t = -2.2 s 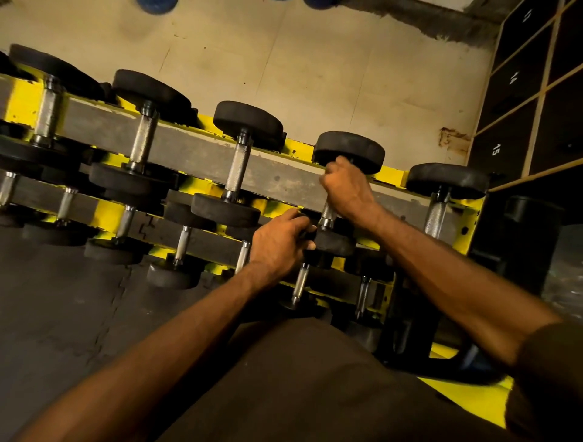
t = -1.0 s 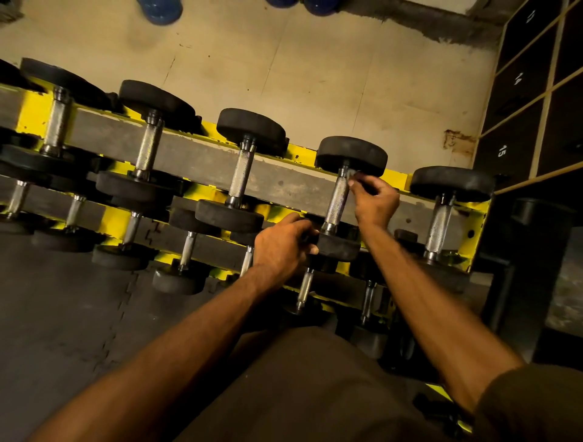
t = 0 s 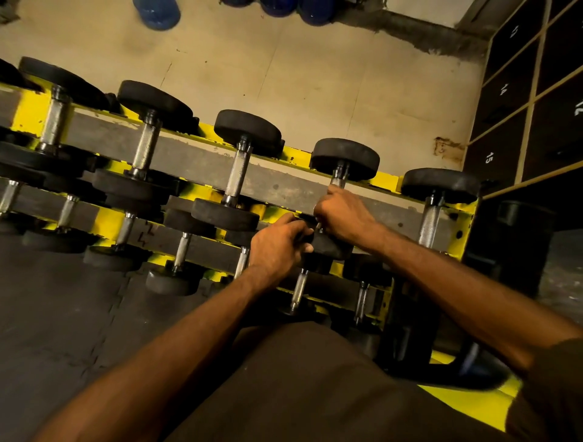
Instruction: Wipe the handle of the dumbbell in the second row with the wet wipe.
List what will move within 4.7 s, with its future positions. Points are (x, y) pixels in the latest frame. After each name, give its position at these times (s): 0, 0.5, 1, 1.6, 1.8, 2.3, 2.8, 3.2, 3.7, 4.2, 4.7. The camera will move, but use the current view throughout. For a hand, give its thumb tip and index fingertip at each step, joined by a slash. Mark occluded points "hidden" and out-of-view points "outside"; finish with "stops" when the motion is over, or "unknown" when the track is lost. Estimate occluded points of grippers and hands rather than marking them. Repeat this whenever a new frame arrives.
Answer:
small white wet wipe: (343, 197) (342, 203) (342, 204) (338, 219) (336, 224) (331, 218) (326, 212) (322, 208) (330, 217) (337, 226) (309, 217)
right hand: (317, 217)/(320, 213) (341, 200)/(345, 191) (345, 204)/(343, 195) (343, 202)/(338, 194) (339, 224)/(336, 223) (326, 190)/(325, 181) (315, 209)/(316, 202) (327, 216)/(325, 211) (346, 191)/(347, 177) (337, 227)/(327, 221) (310, 220)/(312, 218)

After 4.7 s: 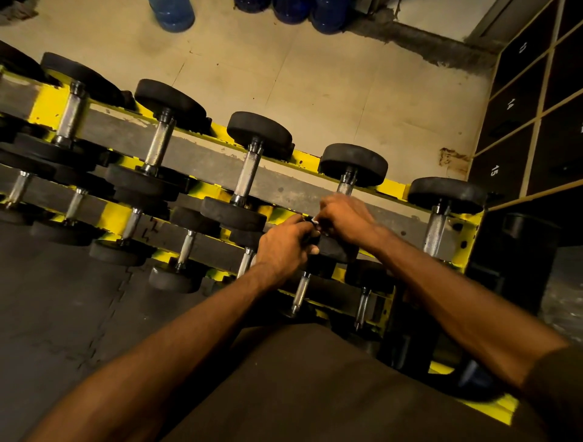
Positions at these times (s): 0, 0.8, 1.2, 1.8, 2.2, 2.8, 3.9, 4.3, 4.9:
small white wet wipe: (315, 221) (328, 202) (334, 193) (348, 213) (345, 230) (325, 216) (365, 256) (387, 296) (424, 356)
left hand: (317, 247)/(316, 234) (318, 247)/(316, 235) (318, 249)/(317, 234) (319, 249)/(318, 233) (316, 249)/(316, 235) (317, 248)/(315, 234) (348, 258)/(346, 238) (382, 294)/(387, 287) (380, 344)/(434, 366)
right hand: (316, 223)/(318, 221) (335, 202)/(333, 189) (332, 212)/(336, 207) (347, 208)/(349, 207) (346, 226)/(344, 221) (328, 225)/(324, 217) (374, 260)/(370, 252) (395, 294)/(397, 288) (423, 353)/(434, 340)

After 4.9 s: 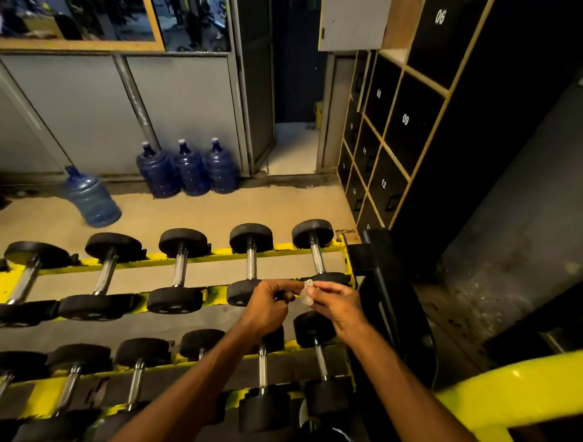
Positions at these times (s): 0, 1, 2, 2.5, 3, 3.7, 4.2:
small white wet wipe: (307, 293) (333, 263) (330, 267) (329, 269) (325, 271) (319, 273) hidden
left hand: (283, 302)/(307, 287) (330, 275)/(318, 271) (324, 283)/(317, 278) stops
right hand: (306, 291)/(311, 283) (334, 265)/(334, 259) (316, 271)/(317, 270) (329, 270)/(328, 266) (331, 276)/(323, 275) (321, 273)/(319, 270) (316, 262)/(312, 260)

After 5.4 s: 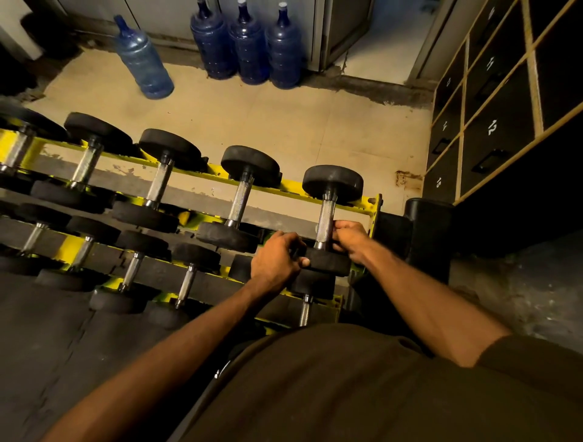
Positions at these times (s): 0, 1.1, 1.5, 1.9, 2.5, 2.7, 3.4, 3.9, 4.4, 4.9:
small white wet wipe: hidden hidden hidden hidden (328, 245) (328, 240) (327, 220) (327, 220) (324, 230) (322, 223)
right hand: (331, 237)/(323, 225) (313, 240)/(309, 237) (313, 240)/(308, 238) (316, 242)/(311, 243) (335, 250)/(330, 247) (330, 246)/(325, 241) (327, 221)/(330, 213) (327, 223)/(326, 216) (323, 226)/(325, 223) (326, 208)/(322, 199)

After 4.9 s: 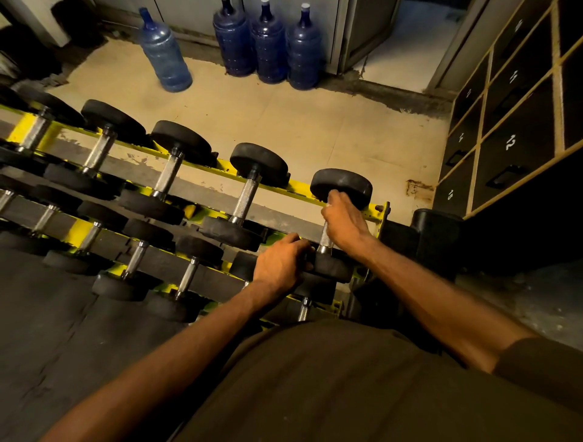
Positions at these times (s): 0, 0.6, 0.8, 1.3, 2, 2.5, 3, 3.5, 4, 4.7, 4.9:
small white wet wipe: (326, 227) (325, 220) (327, 233) (338, 235) (333, 213) (329, 197) (335, 203) (340, 210) (342, 221) (335, 224) (333, 225)
right hand: (331, 212)/(327, 203) (322, 224)/(319, 216) (329, 230)/(331, 229) (336, 227)/(338, 227) (339, 212)/(334, 208) (331, 216)/(326, 201) (317, 215)/(314, 210) (339, 209)/(341, 204) (339, 221)/(336, 217) (341, 227)/(338, 218) (337, 220)/(336, 211)

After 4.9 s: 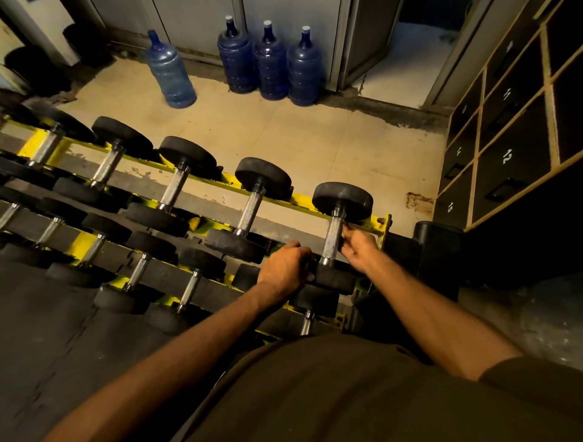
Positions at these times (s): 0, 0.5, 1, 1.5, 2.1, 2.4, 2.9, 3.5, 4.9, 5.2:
small white wet wipe: (336, 237) (331, 239) hidden hidden (339, 239) (342, 231) (346, 219) hidden hidden hidden
right hand: (340, 232)/(339, 223) (334, 240)/(332, 233) (323, 243)/(325, 237) (328, 230)/(328, 228) (336, 242)/(339, 238) (340, 229)/(342, 223) (340, 225)/(345, 218) (328, 226)/(326, 213) (328, 235)/(329, 223) (319, 244)/(318, 234)

